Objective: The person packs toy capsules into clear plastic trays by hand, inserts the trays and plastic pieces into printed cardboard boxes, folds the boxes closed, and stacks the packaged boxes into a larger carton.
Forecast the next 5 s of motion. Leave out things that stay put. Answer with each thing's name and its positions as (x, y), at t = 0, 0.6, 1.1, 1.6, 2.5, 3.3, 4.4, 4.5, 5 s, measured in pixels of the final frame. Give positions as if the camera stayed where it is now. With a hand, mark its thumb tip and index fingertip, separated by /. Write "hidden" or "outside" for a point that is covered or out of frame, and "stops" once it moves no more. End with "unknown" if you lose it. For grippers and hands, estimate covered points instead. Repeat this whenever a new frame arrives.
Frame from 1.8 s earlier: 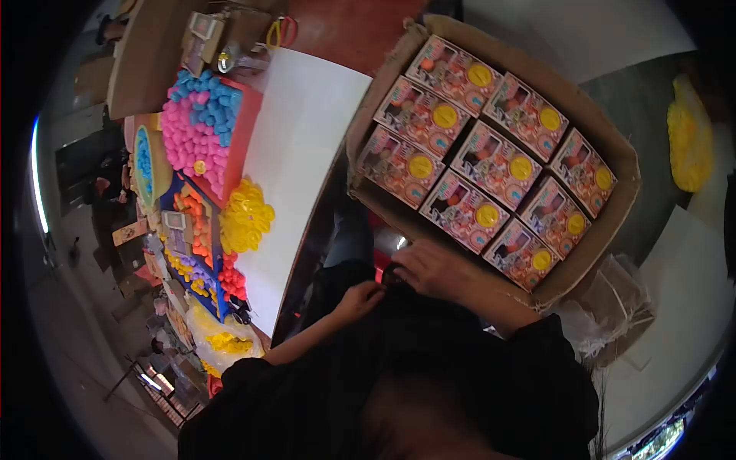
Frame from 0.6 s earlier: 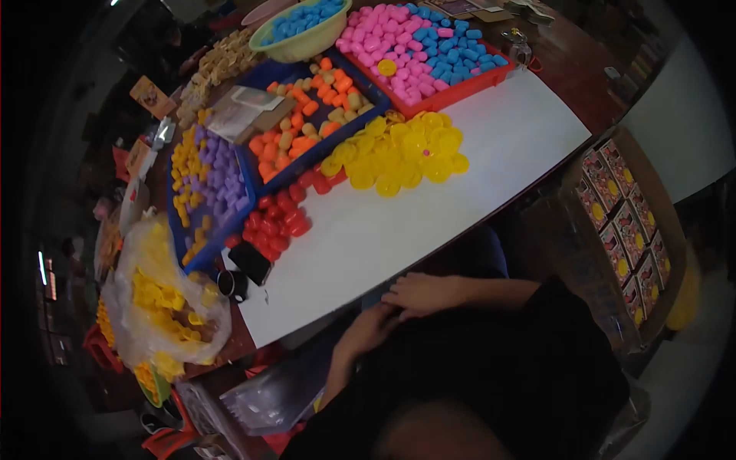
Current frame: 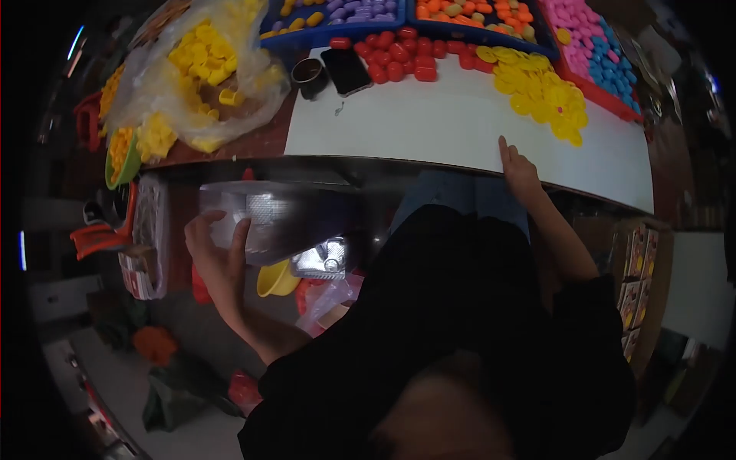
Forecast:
clear plastic tray: hidden (246, 219) (175, 205) (468, 138) (473, 118) stops
yellow plastic cup piece: hidden hidden hidden hidden (446, 48) (461, 123) stops
left hand: (248, 219)/(227, 214) (265, 247)/(244, 244) (151, 199)/(154, 213) (341, 66)/(339, 61) (427, 32)/(432, 32) (453, 112)/(455, 111) stops
right hand: (510, 166)/(503, 137) (507, 165)/(500, 136) (509, 173)/(501, 141) (498, 174)/(494, 157) (465, 64)/(457, 57) (593, 68)/(596, 73) (593, 38)/(599, 47) (591, 36)/(597, 42) (542, 76)/(536, 59)

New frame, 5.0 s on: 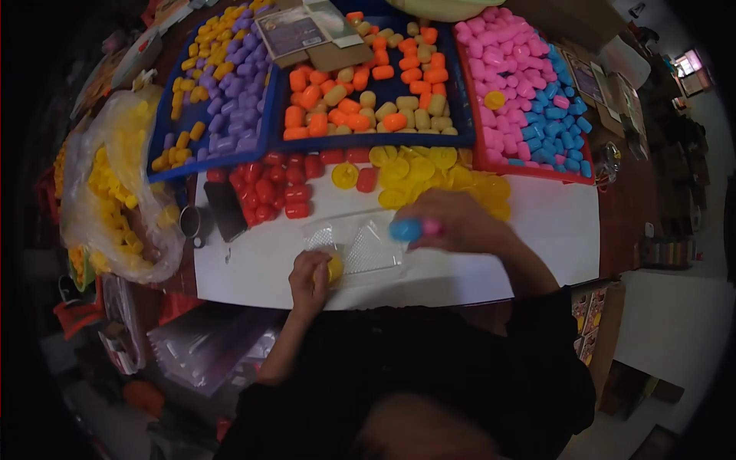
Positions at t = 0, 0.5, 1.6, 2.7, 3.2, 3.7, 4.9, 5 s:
yellow plastic cup piece: (333, 268) (327, 269) (296, 266) stops
blue toy capsule: (405, 230) (350, 267) (319, 271) stops
pink toy capsule: (431, 228) (366, 264) (337, 273) stops
orange toy capsule: hidden hidden (426, 101) (447, 128) (377, 249) (347, 257) stops
tan toy capsule: hidden hidden (442, 110) (467, 142) (394, 248) (410, 246) (365, 256) (365, 256)
purple toy capsule: hidden hidden hidden hidden hidden (354, 226) (339, 239) (339, 239)
yellow toy capsule: hidden hidden hidden (183, 154) (235, 194) (328, 255) stops
left hand: (322, 264)/(326, 261) (327, 263)/(326, 254) (254, 91)/(248, 80) (206, 116)/(199, 121) (363, 258)/(357, 239) (349, 216)/(348, 212) (289, 137)/(272, 117) (270, 108)/(238, 88)
right hand: (417, 227)/(410, 203) (368, 270)/(353, 256) (416, 112)/(429, 91) (443, 134)/(451, 125) (382, 255)/(385, 235) (408, 248)/(412, 234) (334, 48)/(354, 40) (352, 48)/(374, 37)

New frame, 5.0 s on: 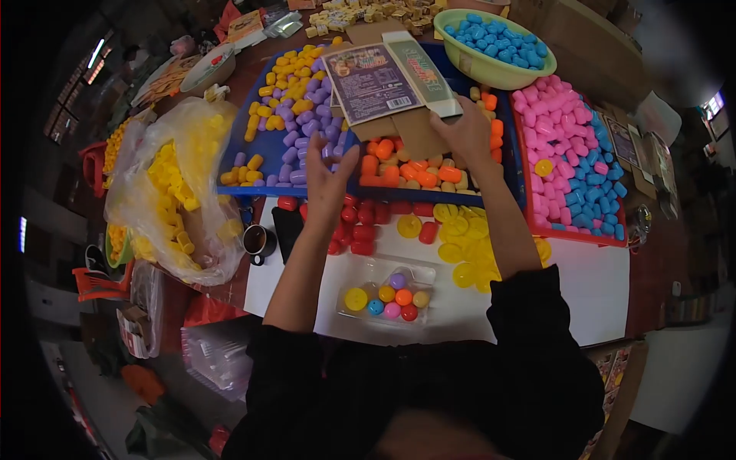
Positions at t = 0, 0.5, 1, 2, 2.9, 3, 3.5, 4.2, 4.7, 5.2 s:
clear plastic tray: (386, 291) (386, 291) (386, 291) (386, 291) (400, 294) (398, 296) (397, 312) (380, 297) hidden hidden
blue toy capsule: (375, 307) (375, 307) (375, 307) (375, 307) (380, 315) (381, 316) (384, 320) (386, 317) hidden hidden
pink toy capsule: (391, 310) (391, 310) (391, 310) (391, 310) (392, 308) (391, 310) (397, 324) hidden hidden hidden
orange toy capsule: (404, 297) (404, 297) (404, 297) (404, 297) (404, 296) (404, 299) (408, 313) hidden hidden hidden
purple toy capsule: (398, 281) (398, 281) (398, 281) (398, 281) (398, 284) (398, 284) (408, 297) hidden hidden hidden
yellow toy capsule: (386, 293) (386, 293) (386, 293) (386, 293) (391, 302) (392, 303) (394, 308) (398, 306) hidden hidden
printed cardboard toy box: (389, 83) (561, 307) (527, 346) (557, 328) (487, 331) (482, 330) (452, 327) (446, 326) (435, 325) (429, 331)
left hand: (363, 156)/(332, 131) (484, 324)/(513, 279) (494, 366)/(509, 315) (476, 326)/(468, 277) (372, 321)/(411, 264) (370, 322)/(411, 268) (382, 333)/(417, 283) (363, 306)/(370, 303) (408, 299)/(421, 312) (396, 344)/(408, 327)
right hand: (432, 114)/(449, 105) (590, 292)/(603, 267) (519, 364)/(546, 351) (577, 377)/(600, 338) (452, 340)/(449, 339) (451, 341)/(448, 340) (416, 340)/(415, 335) (404, 340)/(405, 337) (423, 357)/(436, 314) (466, 267)/(466, 263)

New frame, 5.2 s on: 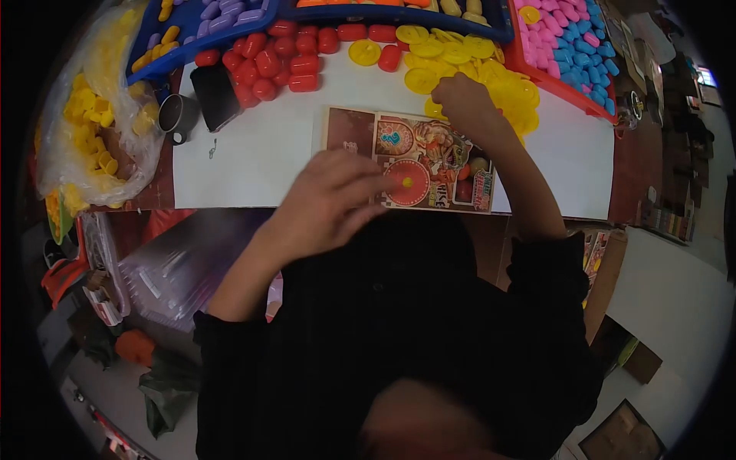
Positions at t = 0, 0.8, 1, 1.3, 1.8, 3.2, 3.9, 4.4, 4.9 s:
printed cardboard toy box: (416, 163) (415, 159) (417, 161) (417, 166) (419, 169) (447, 190) (457, 195) (631, 269) (607, 250)
yellow plastic disc: (438, 107) (414, 176) (407, 177) (406, 184) (406, 182) hidden (495, 175) (641, 271) (610, 242)
left hand: (365, 194)/(380, 164) (394, 204)/(404, 138) (394, 200)/(401, 132) (395, 189)/(394, 154) (391, 172)/(392, 150) (425, 229)/(460, 163) (415, 216)/(441, 207) (258, 99)/(227, 73) (135, 273)/(123, 270)
right hand: (444, 99)/(443, 96) (422, 193)/(428, 167) (414, 198)/(418, 174) (417, 200)/(419, 176) (423, 193)/(422, 171) (459, 233)/(484, 193) (464, 250)/(531, 184) (607, 280)/(632, 285) (593, 247)/(604, 251)

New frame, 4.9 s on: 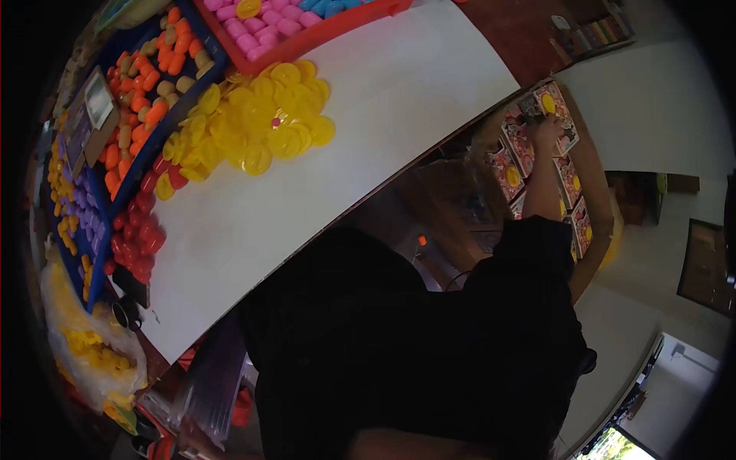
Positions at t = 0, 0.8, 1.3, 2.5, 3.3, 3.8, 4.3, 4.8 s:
clear plastic tray: hidden (196, 411) (186, 442) (220, 272) (242, 255) (231, 247) (232, 243) (229, 251)
left hand: (182, 420)/(175, 423) (217, 430)/(213, 431) (190, 431)/(195, 433) (194, 316)/(202, 320) (198, 316)/(206, 308) (125, 307)/(118, 301) (108, 355)/(105, 366) (98, 354)/(96, 358)
right hand: (534, 123)/(549, 117) (465, 161)/(485, 146) (472, 158)/(482, 143) (476, 181)/(480, 167) (467, 149)/(480, 144) (260, 286)/(232, 265) (242, 288)/(218, 274) (236, 294)/(212, 278)

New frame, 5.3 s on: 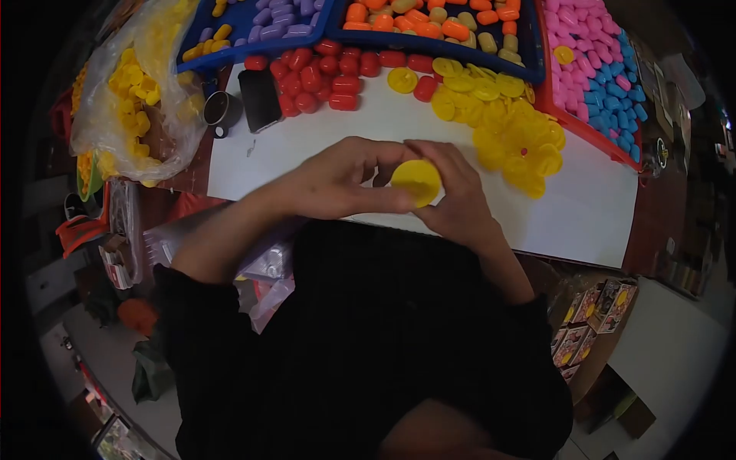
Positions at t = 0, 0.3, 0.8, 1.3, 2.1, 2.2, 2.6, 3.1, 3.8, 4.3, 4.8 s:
clear plastic tray: (412, 183) (413, 182) (401, 158) stops
yellow plastic cup piece: (415, 184) (371, 200) (374, 190) (375, 165) (371, 165) (369, 167) (359, 168) (365, 165) (365, 165) (365, 165) hidden
pink toy capsule: hidden hidden hidden hidden (605, 89) (522, 131) (413, 181) stops
blue toy capsule: hidden hidden hidden hidden (599, 73) (501, 116) (391, 177) stops
tan toy capsule: hidden hidden hidden hidden hidden hidden hidden hidden (466, 19) (458, 77) (443, 164)
orange toy capsule: hidden hidden hidden hidden hidden hidden hidden hidden hidden (448, 28) (423, 156)
left hand: (405, 215)/(412, 194) (371, 192)/(367, 190) (363, 186)/(364, 180) (359, 162)/(361, 158) (356, 162)/(360, 157) (358, 161)/(361, 157) (363, 159)/(359, 152) (238, 13)/(218, 15) (269, 22)/(264, 5) (242, 6)/outside (407, 160)/(409, 138)
right hand: (402, 197)/(411, 141) (407, 238)/(407, 205) (421, 95)/(418, 86) (550, 68)/(555, 52) (593, 84)/(599, 72) (518, 116)/(519, 90) (410, 205)/(389, 165) (459, 183)/(448, 135) (447, 25)/(452, 14) (447, 38)/(451, 24) (428, 172)/(430, 143)

